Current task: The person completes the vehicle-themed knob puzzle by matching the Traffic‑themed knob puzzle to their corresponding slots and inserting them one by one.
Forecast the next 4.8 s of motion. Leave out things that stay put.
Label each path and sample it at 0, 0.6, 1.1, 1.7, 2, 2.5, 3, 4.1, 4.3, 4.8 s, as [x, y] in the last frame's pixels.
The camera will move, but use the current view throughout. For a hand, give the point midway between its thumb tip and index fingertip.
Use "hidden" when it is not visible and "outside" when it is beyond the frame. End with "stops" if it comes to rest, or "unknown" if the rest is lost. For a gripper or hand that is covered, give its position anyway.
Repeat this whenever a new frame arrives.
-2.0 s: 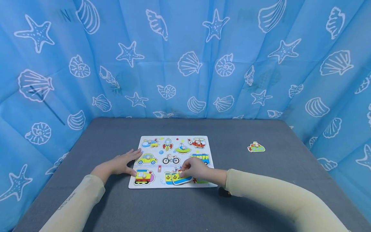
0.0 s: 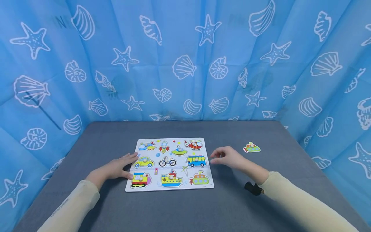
right hand: [214, 160] [240, 151] [248, 147] [253, 145] [255, 145] [256, 145] [255, 146] [254, 148] [254, 149] [251, 151]

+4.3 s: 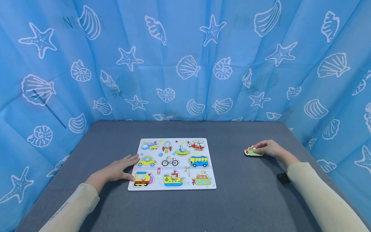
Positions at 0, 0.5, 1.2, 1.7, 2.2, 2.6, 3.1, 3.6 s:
green submarine puzzle piece: [254, 151] [251, 153] [245, 157] [240, 161] [235, 165] [232, 167] [227, 171] [221, 174]
right hand: [257, 150] [254, 152] [248, 155] [244, 159] [239, 163] [236, 165] [229, 169] [223, 172]

